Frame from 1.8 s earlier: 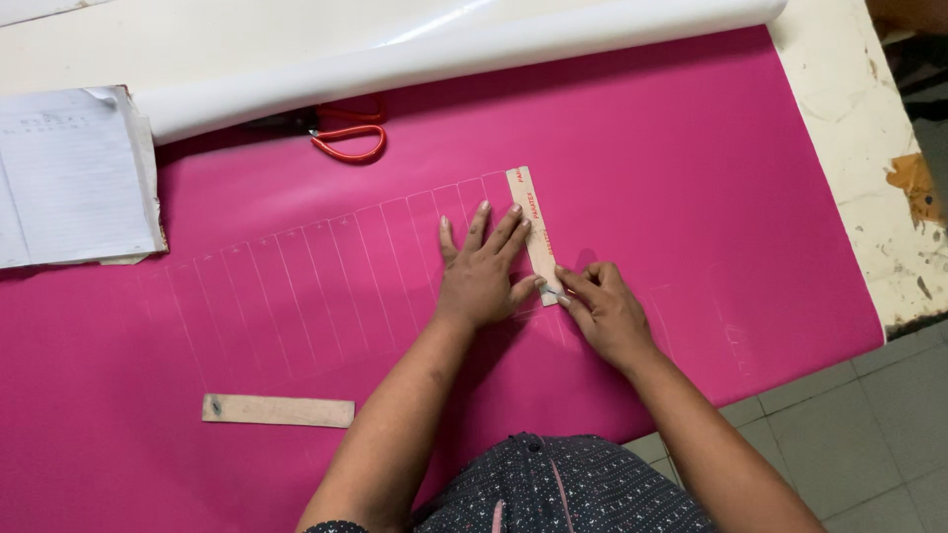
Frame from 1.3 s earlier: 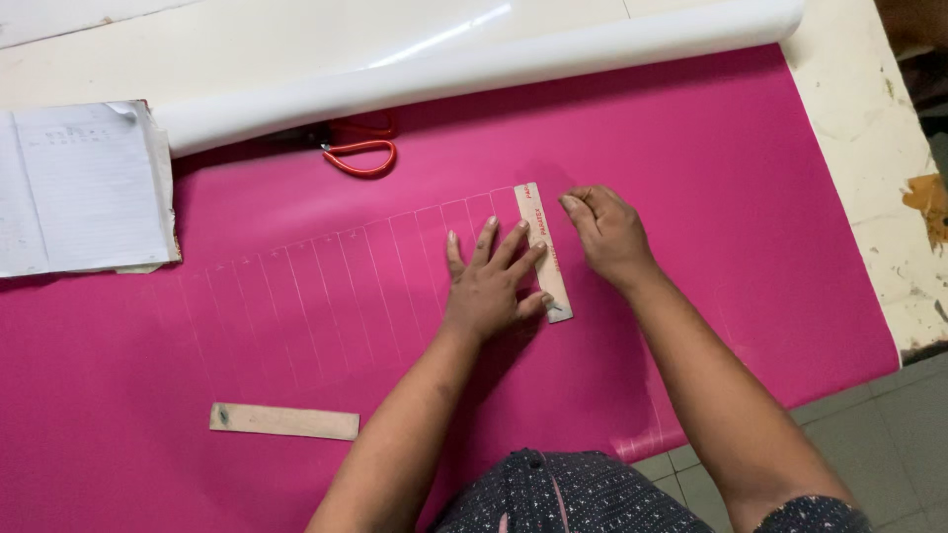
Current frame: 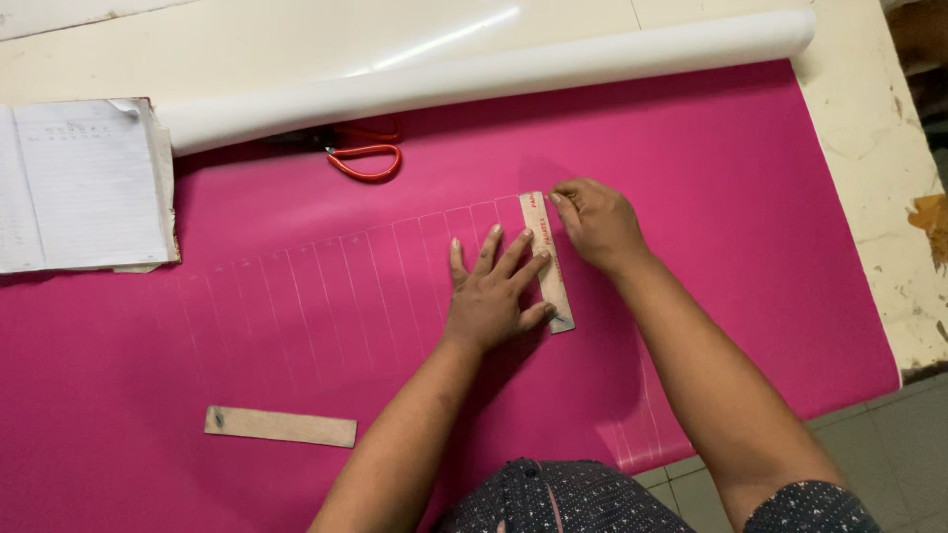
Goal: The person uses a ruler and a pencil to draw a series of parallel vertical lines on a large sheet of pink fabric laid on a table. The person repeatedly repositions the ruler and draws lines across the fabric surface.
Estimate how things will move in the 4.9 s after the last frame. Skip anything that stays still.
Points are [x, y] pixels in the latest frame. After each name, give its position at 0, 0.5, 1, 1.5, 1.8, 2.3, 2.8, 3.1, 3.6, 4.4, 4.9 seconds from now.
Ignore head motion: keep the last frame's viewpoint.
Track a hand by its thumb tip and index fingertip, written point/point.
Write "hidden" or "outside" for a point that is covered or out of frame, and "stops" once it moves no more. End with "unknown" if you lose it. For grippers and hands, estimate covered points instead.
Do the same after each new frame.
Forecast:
beige ruler strip with red lettering: [547, 262] [546, 306] [573, 344] [567, 361] [581, 355] [591, 359] [603, 352] [599, 351] stops
thin marking pencil: [552, 197] [583, 366] [590, 408] hidden hidden hidden [637, 384] [632, 382] [631, 382] [632, 325] [592, 281]
left hand: [552, 310]/[543, 255] [550, 347]/[543, 298] [578, 385]/[572, 332] [571, 401]/[554, 344] [585, 395]/[568, 337] [596, 399]/[578, 339] [599, 385]/[587, 332] [594, 384]/[582, 330] [601, 391]/[586, 335] stops
right hand: [558, 196]/[561, 196] [584, 368]/[584, 362] [596, 418]/[592, 407] [644, 372]/[645, 358] [667, 371]/[670, 357] [665, 369]/[668, 354] [627, 412]/[621, 362] [623, 411]/[615, 362] [620, 411]/[613, 361] [641, 324]/[629, 317] [597, 275]/[586, 272]

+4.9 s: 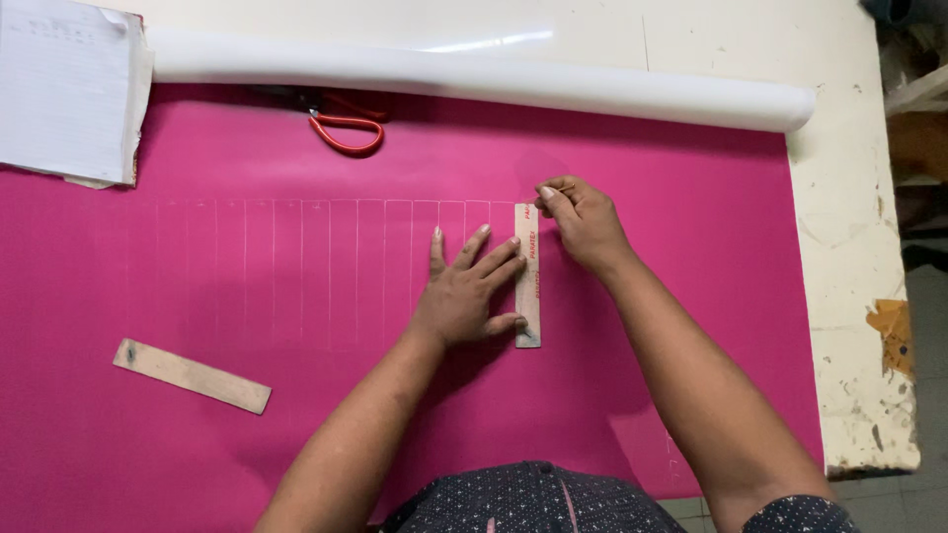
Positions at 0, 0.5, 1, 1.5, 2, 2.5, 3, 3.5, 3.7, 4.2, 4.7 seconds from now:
beige ruler strip with red lettering: [527, 275] [527, 273] [529, 273] [532, 276] [532, 275] [577, 317] [570, 280] [569, 277] [565, 278] stops
thin marking pencil: [542, 200] [548, 199] [552, 296] [559, 350] [552, 346] [591, 285] [589, 295] [587, 304] [586, 308] [590, 322] [592, 318]
left hand: [523, 324]/[521, 258] [522, 321]/[520, 255] [525, 322]/[520, 252] [530, 324]/[525, 255] [528, 324]/[522, 256] [568, 373]/[584, 300] [517, 277]/[543, 274] [557, 316]/[557, 256] stops
right hand: [548, 190]/[539, 190] [552, 187]/[552, 188] [557, 300]/[558, 295] [565, 356]/[565, 351] [556, 346]/[552, 345] [593, 301]/[583, 266] [601, 306]/[611, 268] [573, 314]/[586, 305] [567, 319]/[582, 299] [566, 350]/[574, 295] [569, 348]/[575, 297]

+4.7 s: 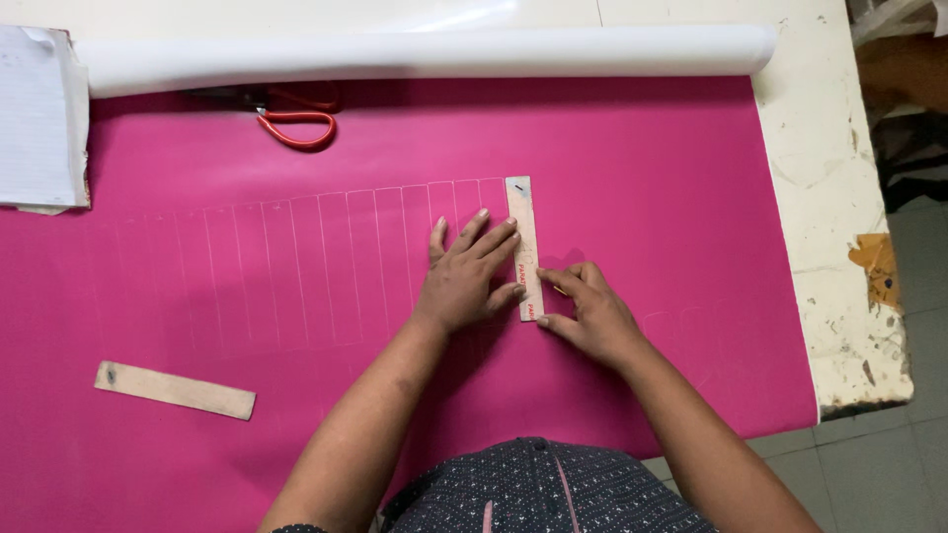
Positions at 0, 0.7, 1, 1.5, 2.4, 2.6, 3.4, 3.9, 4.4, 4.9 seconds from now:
beige ruler strip with red lettering: [524, 249] [525, 249] [525, 248] [523, 246] [523, 245] [524, 245] [526, 248] [546, 248] [557, 246] [556, 246]
thin marking pencil: [560, 290] [560, 289] [560, 289] [575, 239] [538, 165] [538, 168] [558, 320] [587, 288] [585, 295] [583, 295]
left hand: [520, 290]/[515, 234] [519, 292]/[513, 237] [519, 293]/[516, 236] [523, 297]/[521, 246] [522, 295]/[520, 243] [522, 295]/[521, 242] [525, 298]/[524, 244] [540, 303]/[537, 234] [550, 299]/[545, 230] [550, 298]/[547, 235]
right hand: [540, 323]/[542, 271] [543, 322]/[541, 270] [543, 320]/[539, 270] [577, 216]/[565, 220] [538, 156]/[541, 158] [540, 166]/[542, 167] [562, 328]/[561, 320] [585, 302]/[583, 278] [569, 321]/[573, 275] [569, 321]/[572, 275]

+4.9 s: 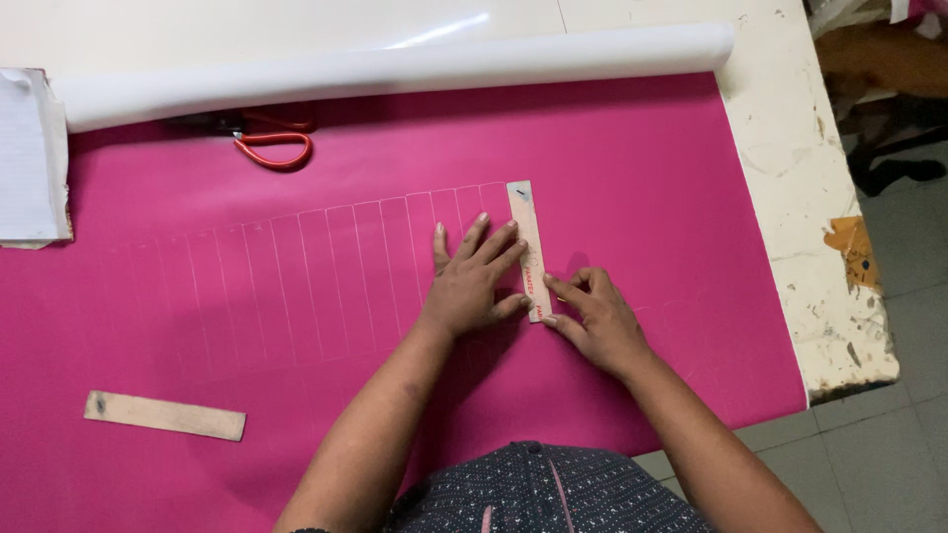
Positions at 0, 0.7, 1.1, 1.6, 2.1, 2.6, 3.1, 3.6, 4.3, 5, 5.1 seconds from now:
beige ruler strip with red lettering: [530, 252] [528, 250] [526, 249] [524, 249] [524, 247] [524, 250] [527, 250] [532, 251] [552, 246] stops
thin marking pencil: [560, 298] [560, 296] [564, 224] [522, 172] [530, 173] [558, 301] [561, 320] [587, 302] hidden hidden hidden
left hand: [528, 303]/[521, 241] [523, 296]/[518, 239] [531, 300]/[517, 239] [529, 300]/[515, 235] [527, 298]/[514, 233] [528, 301]/[512, 237] [534, 304]/[516, 237] [537, 310]/[523, 237] [552, 287]/[540, 234] stops
right hand: [548, 324]/[548, 279] [549, 319]/[546, 277] [566, 205]/[559, 202] [532, 161]/[526, 164] [532, 165]/[539, 166] [561, 303]/[564, 302] [566, 324]/[569, 320] [587, 294]/[587, 293] [568, 315]/[575, 278] stops

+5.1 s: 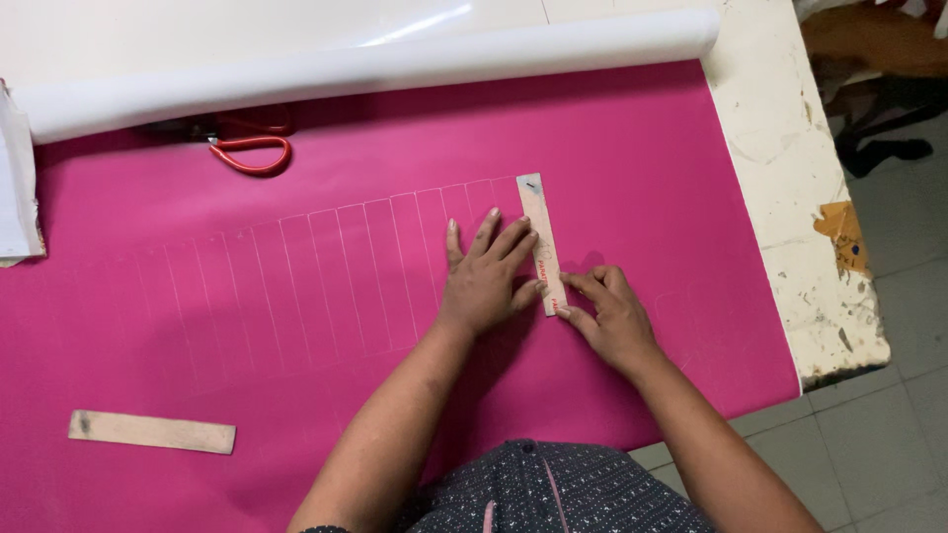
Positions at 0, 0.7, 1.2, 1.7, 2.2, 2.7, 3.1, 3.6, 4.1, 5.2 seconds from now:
thin marking pencil: hidden hidden hidden [554, 166] [543, 161] [556, 196] [580, 310] [560, 314] hidden hidden
left hand: [542, 285]/[531, 230] [544, 295]/[531, 233] [545, 292]/[532, 231] [543, 291]/[532, 231] [545, 290]/[531, 231] [545, 290]/[531, 230] [547, 292]/[531, 233] [543, 292]/[530, 230] [498, 292]/[491, 261] [361, 270]/[342, 243]
right hand: [561, 315]/[564, 275] [561, 315]/[562, 275] [564, 306]/[565, 276] [562, 158]/[554, 161] [547, 151]/[547, 153] [559, 193]/[562, 192] [586, 315]/[587, 311] [570, 321]/[566, 313] [558, 307]/[561, 281] [555, 308]/[560, 281]

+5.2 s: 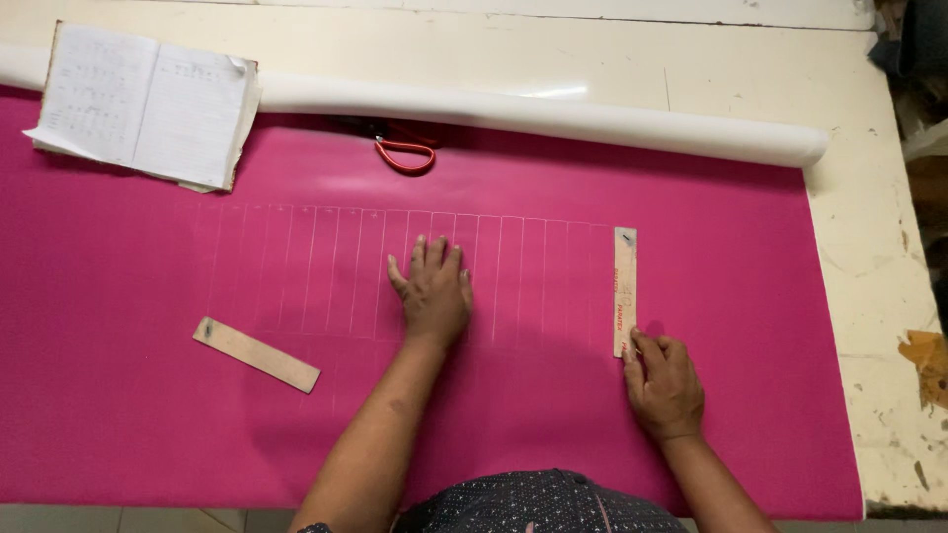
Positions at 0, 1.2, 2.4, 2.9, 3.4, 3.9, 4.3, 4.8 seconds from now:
beige ruler strip with red lettering: [625, 292] [633, 300] [672, 285] stops
thin marking pencil: hidden hidden [661, 276] [626, 235] [625, 236] [608, 237] [592, 232] [586, 236]
left hand: [465, 273]/[456, 247] [556, 309]/[556, 277] [608, 324]/[605, 286] stops
right hand: [627, 356]/[636, 333] [627, 365]/[645, 337] [679, 251]/[653, 271] [632, 233]/[616, 231] [624, 233]/[610, 232] [609, 233]/[596, 233] [587, 228]/[575, 225] [580, 231]/[568, 231]

